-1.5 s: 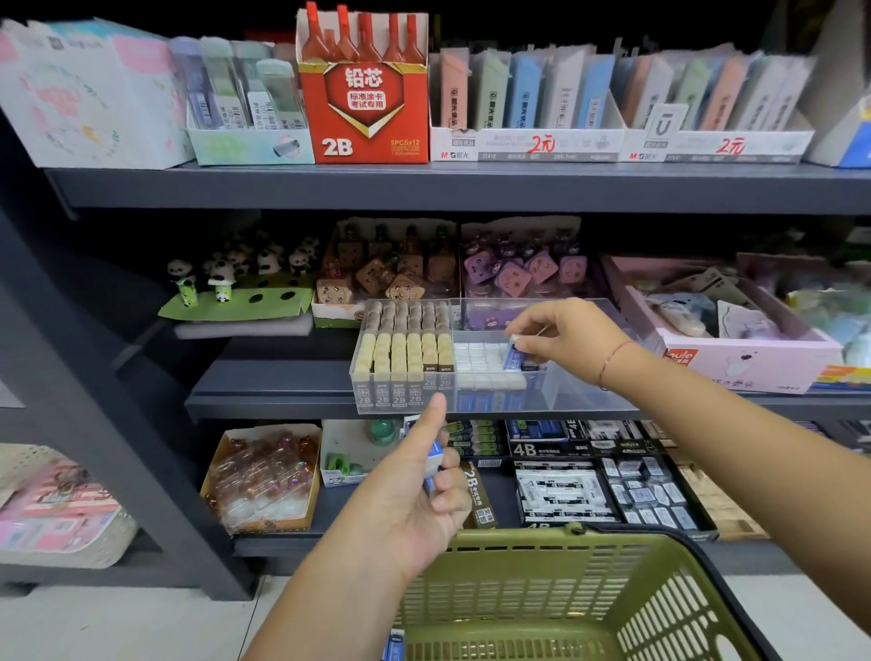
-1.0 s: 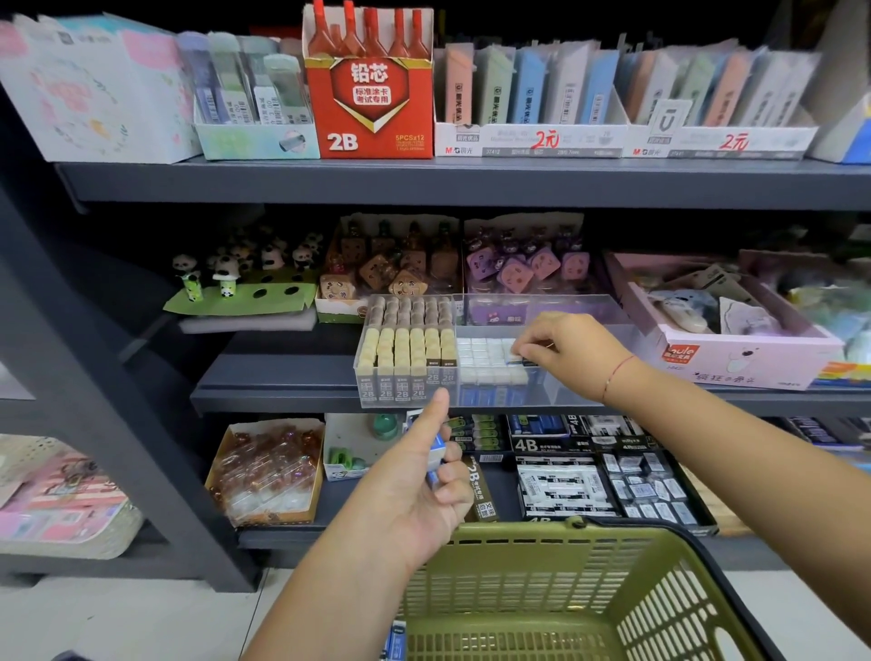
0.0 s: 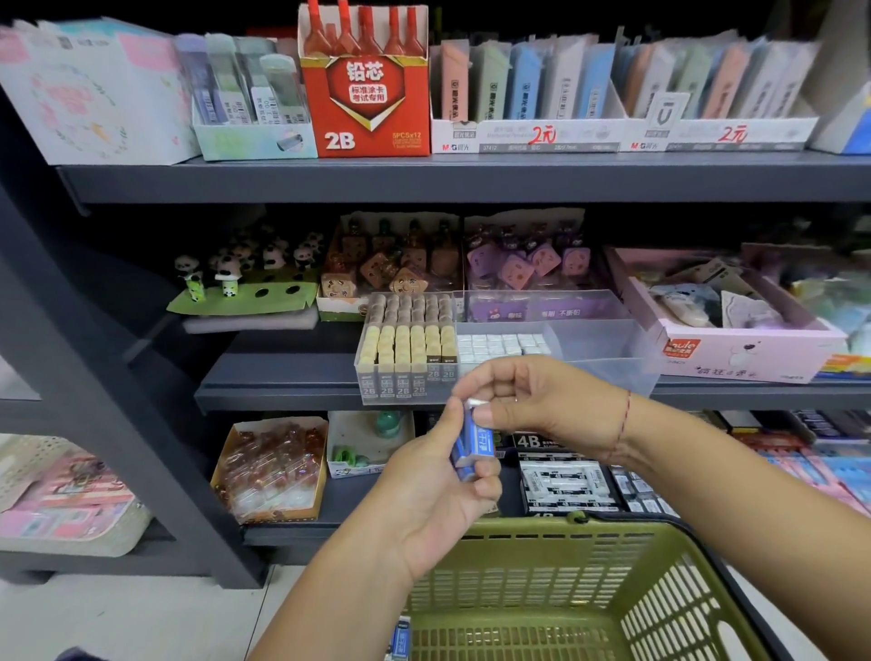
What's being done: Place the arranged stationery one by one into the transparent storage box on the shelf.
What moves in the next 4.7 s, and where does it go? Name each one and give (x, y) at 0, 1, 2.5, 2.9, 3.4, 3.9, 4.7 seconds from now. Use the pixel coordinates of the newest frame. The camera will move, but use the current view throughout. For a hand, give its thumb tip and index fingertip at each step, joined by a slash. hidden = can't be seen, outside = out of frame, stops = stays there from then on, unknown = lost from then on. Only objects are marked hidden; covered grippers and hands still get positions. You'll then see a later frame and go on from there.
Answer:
blue and white eraser: (479, 429) (529, 360) (544, 342) (532, 356) (533, 357) hidden hidden
blue and white eraser: (463, 457) (450, 449) (458, 450) (456, 454) (467, 434) (492, 396) (536, 344)
left hand: (464, 397)/(493, 405) (452, 396)/(473, 416) (473, 423)/(495, 418) (474, 432)/(491, 421) (484, 420)/(488, 424) (483, 398)/(487, 387) (454, 401)/(417, 339)
right hand: (473, 417)/(458, 398) (526, 355)/(521, 359) (539, 345)/(540, 336) (527, 339)/(530, 351) (527, 340)/(534, 363) (502, 382)/(502, 383) (529, 347)/(528, 339)

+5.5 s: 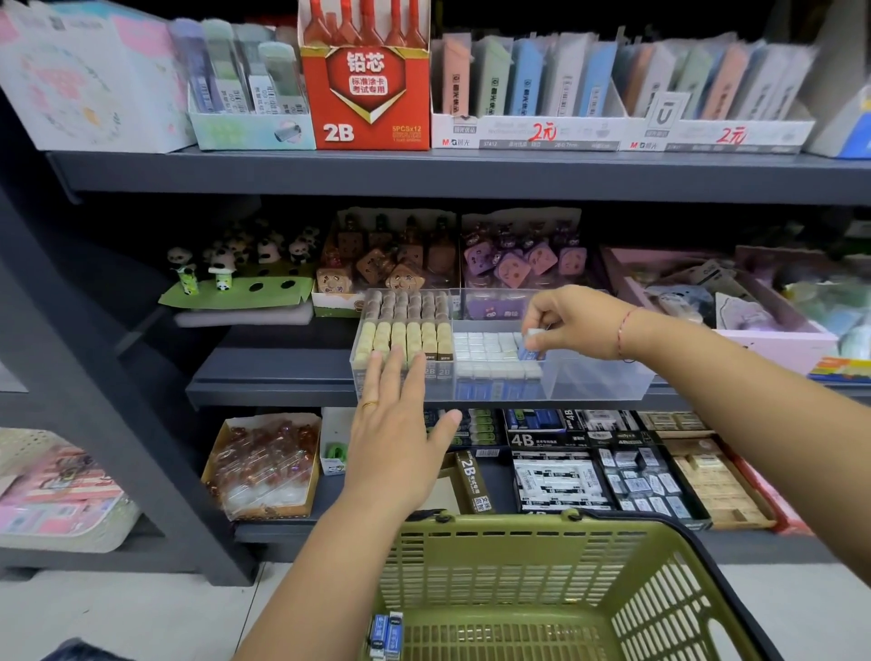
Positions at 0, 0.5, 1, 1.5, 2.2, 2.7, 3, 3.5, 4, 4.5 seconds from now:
bunch of blue and white erasers: (385, 634) (385, 634) (385, 634) (385, 634) (377, 625) (379, 618) (451, 545) (540, 481) (485, 434) (456, 426)
blue and white eraser: hidden hidden hidden hidden hidden hidden hidden hidden (530, 386) (543, 337)
left hand: (453, 402)/(415, 339) (453, 403)/(415, 340) (452, 404)/(417, 342) (340, 543)/(307, 536) (331, 539)/(332, 576) (337, 538)/(327, 545) (449, 490)/(441, 481) (515, 412)/(529, 429) (497, 392)/(501, 411) (488, 400)/(483, 411)
right hand: (524, 348)/(531, 344) (519, 341)/(528, 342) (531, 329)/(526, 357) (425, 603)/(428, 607) (362, 635)/(380, 637) (366, 629)/(377, 624) (428, 553)/(429, 535) (478, 470)/(522, 456) (520, 364)/(536, 379) (545, 320)/(548, 317)

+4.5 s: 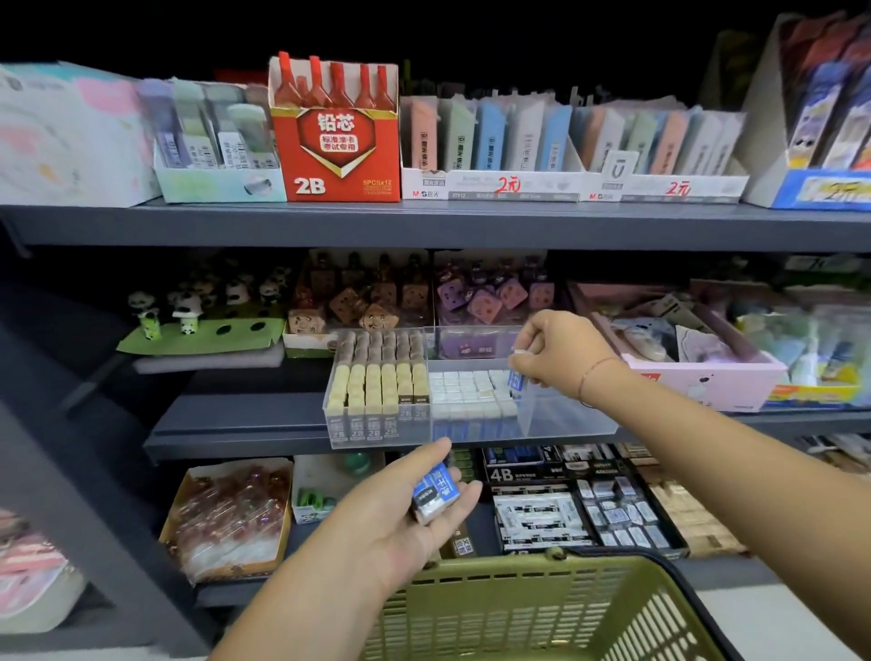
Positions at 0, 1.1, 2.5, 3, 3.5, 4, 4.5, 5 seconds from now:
bunch of blue and white erasers: (434, 492) (430, 493) (436, 482) (435, 482) (433, 483) (434, 483) (428, 475) (420, 466)
blue and white eraser: (517, 376) (516, 392) (527, 384) (524, 389) (520, 399) (521, 397) hidden hidden
blue and white eraser: hidden hidden hidden hidden hidden hidden (442, 460) (459, 350)
left hand: (465, 448)/(461, 458) (460, 444)/(457, 455) (458, 428)/(466, 447) (455, 425)/(463, 446) (453, 429)/(461, 447) (451, 426)/(461, 445) (449, 423)/(462, 434) (431, 408)/(443, 430)
right hand: (518, 359)/(521, 356) (510, 388)/(525, 383) (512, 367)/(520, 371) (507, 378)/(515, 382) (501, 388)/(515, 385) (512, 386)/(521, 409) (439, 457)/(429, 434) (461, 344)/(462, 347)

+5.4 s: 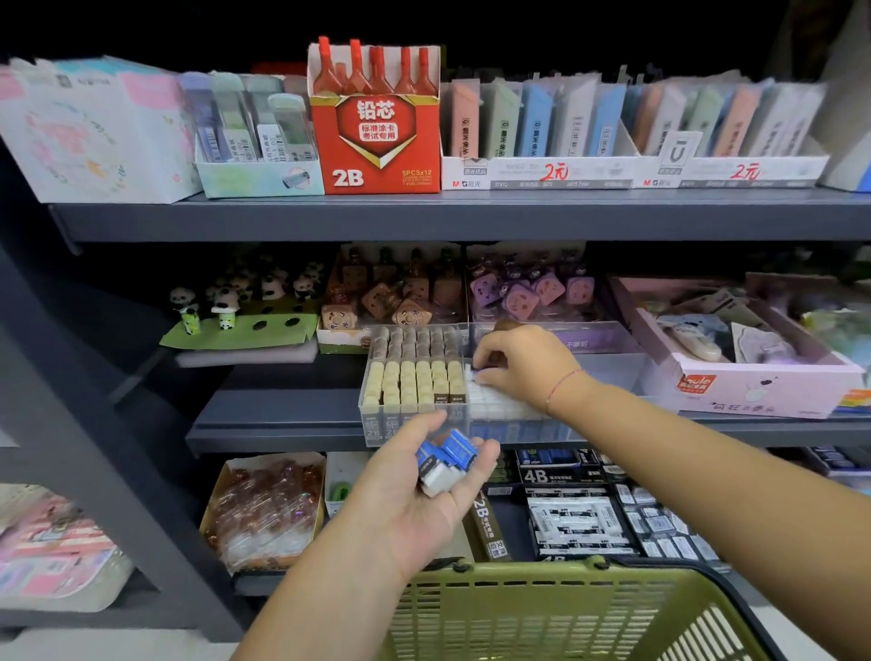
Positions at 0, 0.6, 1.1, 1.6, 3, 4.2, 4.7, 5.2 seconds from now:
blue and white eraser: (459, 448) (450, 444) (495, 356) (480, 389) (482, 378) stops
blue and white eraser: hidden hidden hidden hidden (513, 369) (503, 376) (490, 388) (489, 389)
blue and white eraser: hidden hidden hidden hidden hidden hidden (453, 462) (482, 462)
left hand: (461, 406)/(470, 422) (448, 404)/(466, 416) (455, 409)/(471, 428) (455, 409)/(471, 427) (460, 432)/(473, 426) (462, 430)/(476, 425) (464, 428)/(484, 423) (477, 442)/(506, 427)
right hand: (478, 372)/(476, 365) (445, 418)/(456, 429) (481, 361)/(487, 355) (488, 386)/(490, 384) (490, 385)/(524, 367) (486, 397)/(492, 384) (492, 382)/(507, 383) (479, 471)/(467, 441)

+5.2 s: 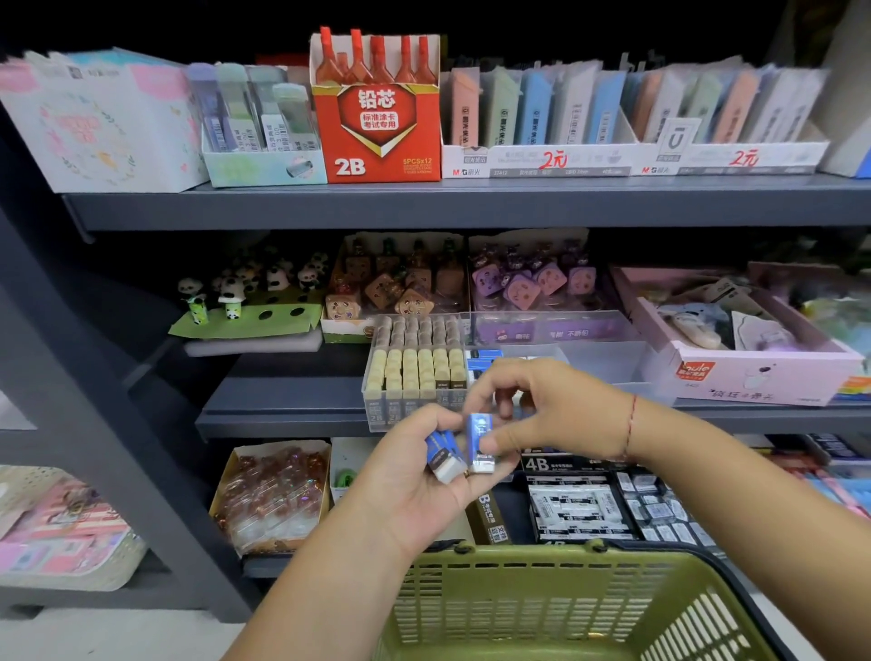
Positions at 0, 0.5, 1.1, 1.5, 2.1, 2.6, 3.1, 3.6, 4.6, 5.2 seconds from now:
bunch of blue and white erasers: (445, 457) (432, 453) (428, 452) (435, 443) hidden hidden hidden hidden hidden hidden
blue and white eraser: (480, 443) (503, 377) (489, 381) stops
blue and white eraser: hidden hidden hidden hidden (492, 393) (522, 357) (517, 357) (516, 356) hidden hidden
blue and white eraser: hidden hidden hidden hidden (446, 449) (462, 449) (473, 427) (477, 421) (457, 415) (455, 415)
left hand: (476, 424)/(505, 410) (460, 417)/(481, 409) (458, 415)/(477, 405) (462, 410)/(486, 397) (480, 411)/(505, 402) (466, 431)/(474, 414) (482, 426)/(504, 425) (486, 424)/(504, 424) (461, 412)/(476, 407) (460, 410)/(477, 408)
right hand: (478, 453)/(466, 423) (498, 358)/(518, 366) (488, 375)/(509, 390) (469, 429)/(460, 402) (479, 424)/(485, 387) (517, 354)/(545, 350) (521, 357)/(526, 353) (518, 358)/(522, 353) (474, 357)/(480, 348) (473, 357)/(461, 353)

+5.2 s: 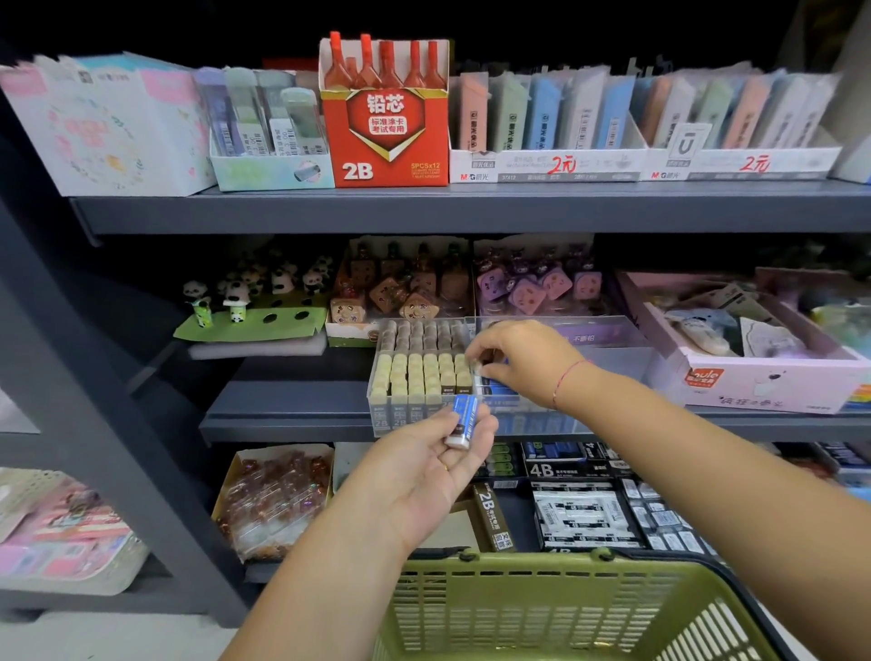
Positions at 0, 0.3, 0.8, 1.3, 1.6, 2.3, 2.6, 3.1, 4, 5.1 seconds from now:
blue and white eraser: (461, 421) (463, 421) (469, 412) (551, 368) (538, 369) stops
left hand: (467, 416)/(484, 415) (468, 417)/(485, 415) (476, 419)/(476, 407) (478, 399)/(470, 373) (478, 428)/(446, 361) (444, 475)/(420, 416) (372, 635)/(331, 575) (366, 625)/(325, 576) (364, 626)/(337, 585) (363, 624)/(339, 594)
right hand: (479, 363)/(467, 358) (491, 350)/(490, 360) (492, 380)/(490, 375) (546, 386)/(551, 371) (538, 371)/(544, 360) (530, 488)/(532, 495) outside outside outside outside

